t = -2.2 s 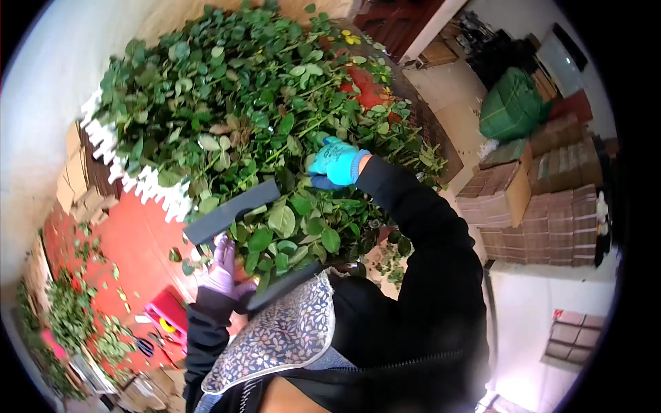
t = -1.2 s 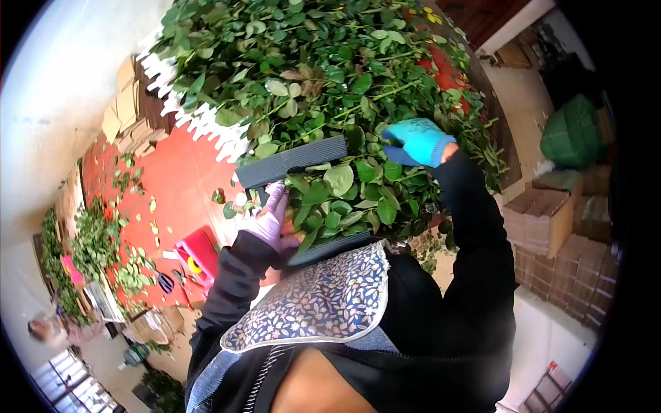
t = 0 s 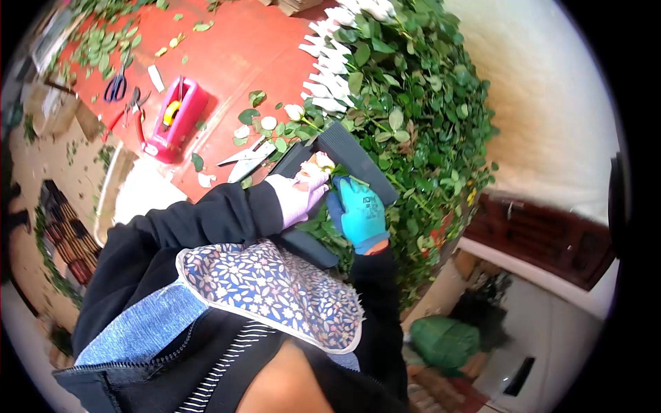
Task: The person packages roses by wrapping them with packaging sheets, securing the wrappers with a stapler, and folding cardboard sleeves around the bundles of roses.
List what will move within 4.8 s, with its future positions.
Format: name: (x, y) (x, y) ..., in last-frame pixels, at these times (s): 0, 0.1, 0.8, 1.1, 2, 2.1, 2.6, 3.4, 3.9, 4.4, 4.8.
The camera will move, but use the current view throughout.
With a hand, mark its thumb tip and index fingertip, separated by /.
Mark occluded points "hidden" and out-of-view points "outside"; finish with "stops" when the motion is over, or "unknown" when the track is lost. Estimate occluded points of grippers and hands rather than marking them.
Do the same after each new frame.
stack of brown cardboard pieces: outside outside outside outside outside outside outside outside outside outside (266, 6)
left hand: (305, 211)/(320, 188) (314, 209)/(323, 191) (307, 212)/(304, 212) (316, 197)/(318, 187) (311, 193)/(319, 183) (315, 192)/(329, 178) (302, 191)/(326, 182) outside outside outside outside
right hand: (335, 195)/(339, 181) (335, 197)/(339, 182) (327, 197)/(334, 198) (327, 198)/(332, 198) (330, 185)/(333, 183) (328, 185)/(331, 185) (346, 195)/(354, 178) outside outside outside outside

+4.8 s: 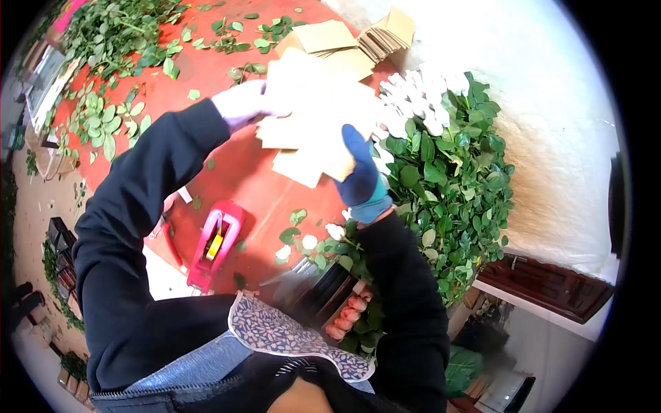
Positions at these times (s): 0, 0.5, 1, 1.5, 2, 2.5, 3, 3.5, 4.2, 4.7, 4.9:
stack of brown cardboard pieces: (315, 119) (251, 166) stops
single brown cardboard piece: hidden (258, 87) (258, 87) (258, 66) (287, 108) (347, 205) (314, 339) (370, 333) (366, 322) (357, 312) (357, 309)
left hand: (287, 109)/(298, 97) (222, 186)/(213, 162) (209, 158)/(205, 140) (275, 100)/(256, 77) (241, 67)/(241, 62) (323, 224)/(332, 197) (316, 328)/(317, 328) (354, 326)/(351, 320) (358, 329)/(366, 316) (346, 318)/(354, 294) (346, 316)/(354, 290)
right hand: (351, 131)/(334, 116) (268, 183)/(300, 147) (303, 176)/(321, 153) (399, 299)/(413, 253) (437, 318)/(452, 289) (401, 356)/(404, 339) (377, 316)/(381, 304) (380, 337)/(368, 337) (368, 313)/(359, 320) (371, 351)/(387, 338) (351, 361)/(354, 349)

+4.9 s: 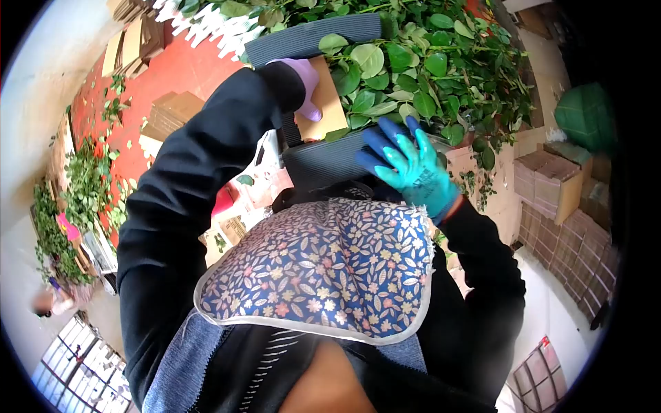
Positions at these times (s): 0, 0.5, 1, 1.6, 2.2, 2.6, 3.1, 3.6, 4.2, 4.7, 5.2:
black corrugated wrapper with clear film: (325, 108) (322, 97) (325, 102) (323, 98) (308, 94) (315, 86) (326, 81) (334, 79) (330, 82) (329, 98) (325, 99)
single brown cardboard piece: (322, 100) (322, 97) (317, 76) (281, 81) (281, 81) (281, 81) (281, 81) (281, 81) hidden hidden hidden
left hand: (315, 118)/(296, 90) (314, 119)/(296, 92) (300, 95)/(296, 93) (309, 143)/(300, 111) (292, 143)/(283, 112) (297, 142)/(289, 114) (310, 129)/(288, 86) (294, 89)/(290, 83) (295, 127)/(276, 112) (258, 121)/(245, 87) (266, 125)/(269, 120)
right hand: (395, 165)/(369, 145) (358, 139)/(359, 130) (328, 95)/(339, 87) (382, 118)/(377, 106) (483, 105)/(469, 91) (404, 85)/(402, 77) (278, 63)/(270, 29) (276, 83)/(297, 54) (305, 110)/(316, 94) (311, 115)/(320, 101) (306, 142)/(311, 115)

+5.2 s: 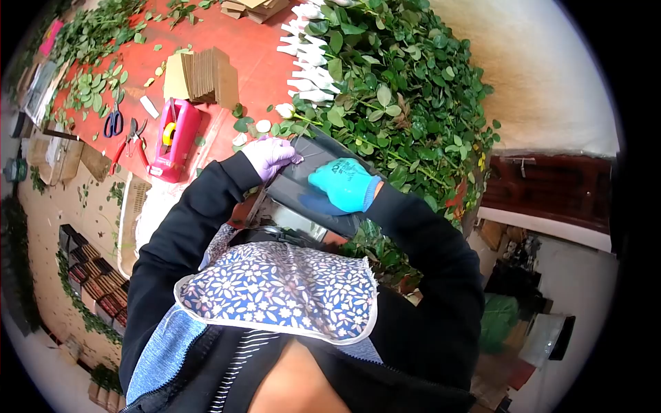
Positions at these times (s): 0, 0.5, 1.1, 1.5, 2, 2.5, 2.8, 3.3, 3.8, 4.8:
black corrugated wrapper with clear film: (322, 182) (330, 180) (330, 176) (335, 181) (340, 184) (341, 186) (343, 186) (340, 185) (338, 184) (346, 187)
silver plier stapler: (252, 165) (252, 165) (252, 165) (252, 165) (263, 163) (263, 155) (268, 157) (281, 167) stops
left hand: (290, 164)/(295, 163) (277, 157)/(282, 159) (294, 154)/(283, 159) (300, 160)/(291, 163) (256, 192)/(252, 144) (250, 182)/(260, 166) (245, 180)/(266, 160) (253, 170)/(286, 165) (249, 166)/(276, 166) (251, 163)/(257, 157)
right hand: (310, 199)/(323, 187) (313, 201)/(306, 168) (310, 200)/(305, 173) (314, 199)/(315, 174) (320, 196)/(303, 170) (322, 198)/(302, 171) (321, 193)/(314, 173) (298, 194)/(325, 190) (288, 202)/(322, 189) (332, 216)/(339, 193)

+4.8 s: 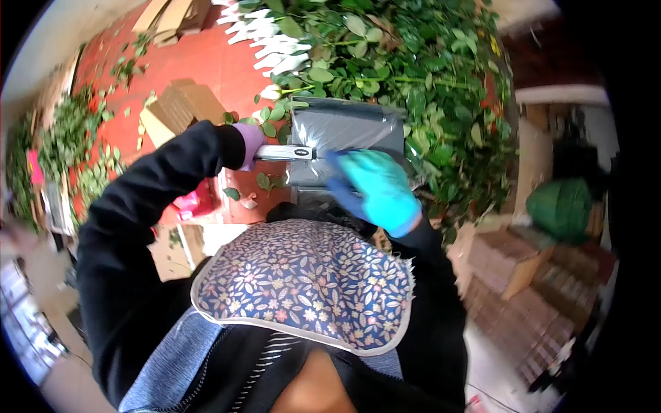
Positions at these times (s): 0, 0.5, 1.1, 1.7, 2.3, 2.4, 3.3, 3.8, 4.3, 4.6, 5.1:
black corrugated wrapper with clear film: (346, 142) (340, 145) (347, 140) (350, 135) (336, 148) (333, 152) (319, 180) (362, 171) (368, 151) (349, 148) (336, 146)
silver plier stapler: (284, 153) (246, 181) (260, 186) (275, 169) (246, 126) (243, 131) (234, 136) (260, 146) (338, 118) (310, 106) (297, 108)
left hand: (250, 166)/(254, 157) (225, 188)/(236, 175) (252, 183)/(252, 159) (264, 160)/(261, 155) (251, 141)/(256, 141) (247, 142)/(253, 144) (230, 144)/(233, 161) (253, 165)/(267, 159) (334, 156)/(348, 129) (311, 138)/(327, 121) (290, 140)/(308, 122)
right hand: (348, 182)/(341, 154) (395, 161)/(399, 137) (389, 145)/(390, 127) (397, 144)/(399, 127) (391, 154)/(395, 136) (387, 162)/(394, 142) (386, 189)/(396, 169) (418, 186)/(427, 165) (436, 124)/(436, 102) (397, 120)/(380, 110) (453, 180)/(450, 167)

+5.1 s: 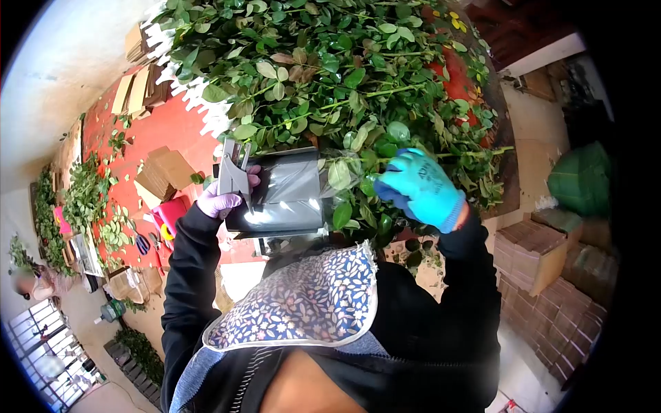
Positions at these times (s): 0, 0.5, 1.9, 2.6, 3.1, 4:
black corrugated wrapper with clear film: (277, 192) (291, 183) (290, 181) (286, 176) (287, 177) (281, 180)
silver plier stapler: (233, 173) (246, 168) (370, 181) (376, 178) (368, 186) (356, 194)
left hand: (235, 201)/(251, 177) (247, 197)/(261, 170) (295, 218)/(290, 153) (298, 213)/(305, 171) (297, 209)/(307, 179) (297, 210)/(309, 187)
right hand: (390, 197)/(382, 187) (341, 200)/(342, 176) (366, 210)/(340, 178) (377, 189)/(357, 169) (369, 215)/(361, 182) (368, 216)/(366, 203)

